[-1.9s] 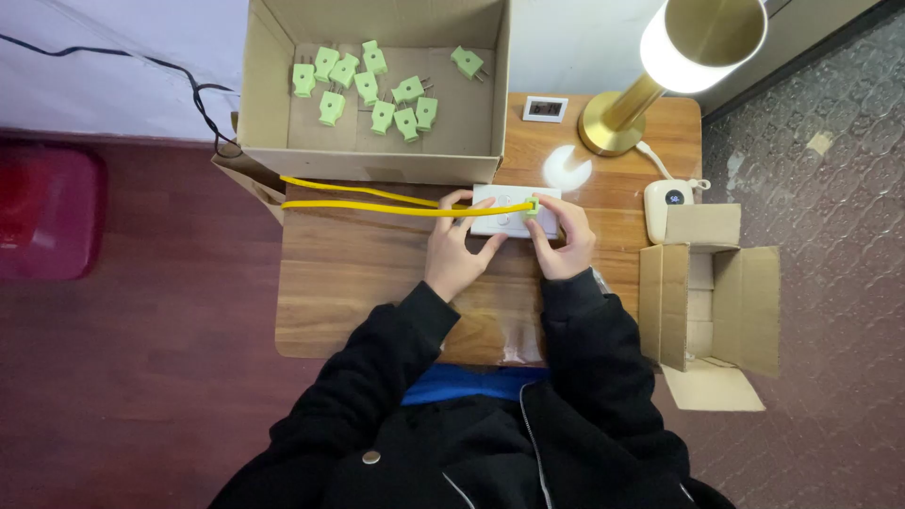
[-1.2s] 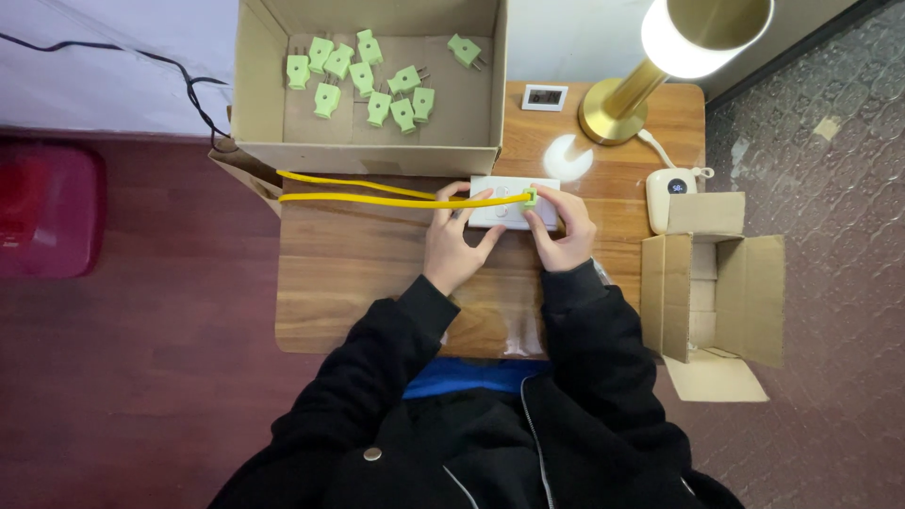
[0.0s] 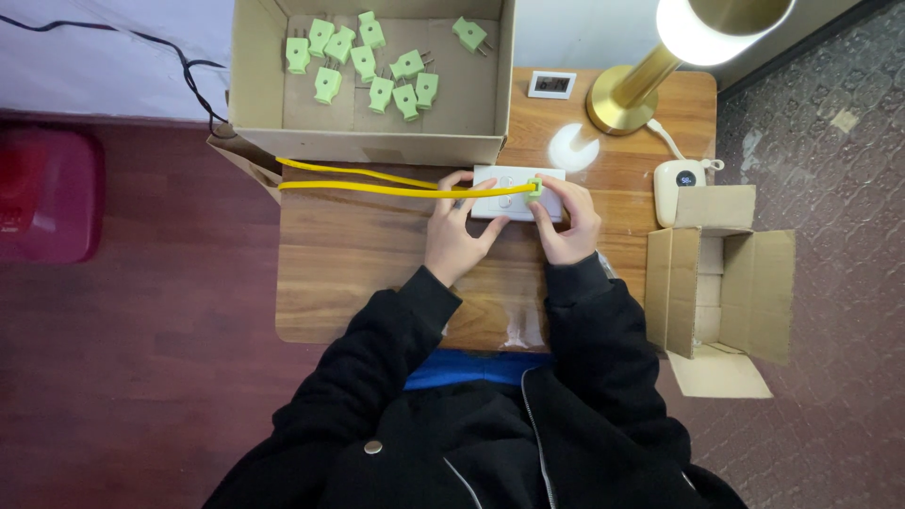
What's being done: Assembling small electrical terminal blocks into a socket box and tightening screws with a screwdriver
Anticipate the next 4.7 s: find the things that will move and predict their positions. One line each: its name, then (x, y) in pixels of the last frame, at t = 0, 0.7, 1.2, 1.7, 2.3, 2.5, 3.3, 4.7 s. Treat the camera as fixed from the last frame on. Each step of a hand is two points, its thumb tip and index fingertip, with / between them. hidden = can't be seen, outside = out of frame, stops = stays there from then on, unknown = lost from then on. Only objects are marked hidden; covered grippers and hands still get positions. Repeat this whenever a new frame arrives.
right hand: (530, 200)/(541, 179) (531, 202)/(542, 180) (531, 201)/(543, 180) (531, 201)/(542, 180) (531, 201)/(542, 180) (532, 201)/(543, 179) (539, 222)/(551, 202) (629, 336)/(635, 343)

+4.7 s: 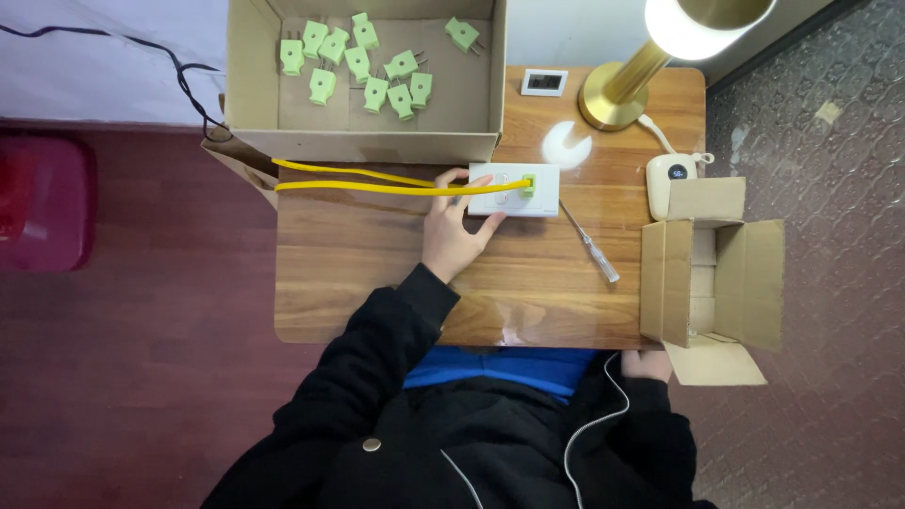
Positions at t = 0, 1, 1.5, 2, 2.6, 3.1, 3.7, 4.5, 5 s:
right hand: (626, 329)/(632, 337) (597, 381)/(589, 358) (544, 237)/(548, 213) (532, 194)/(538, 173) stops

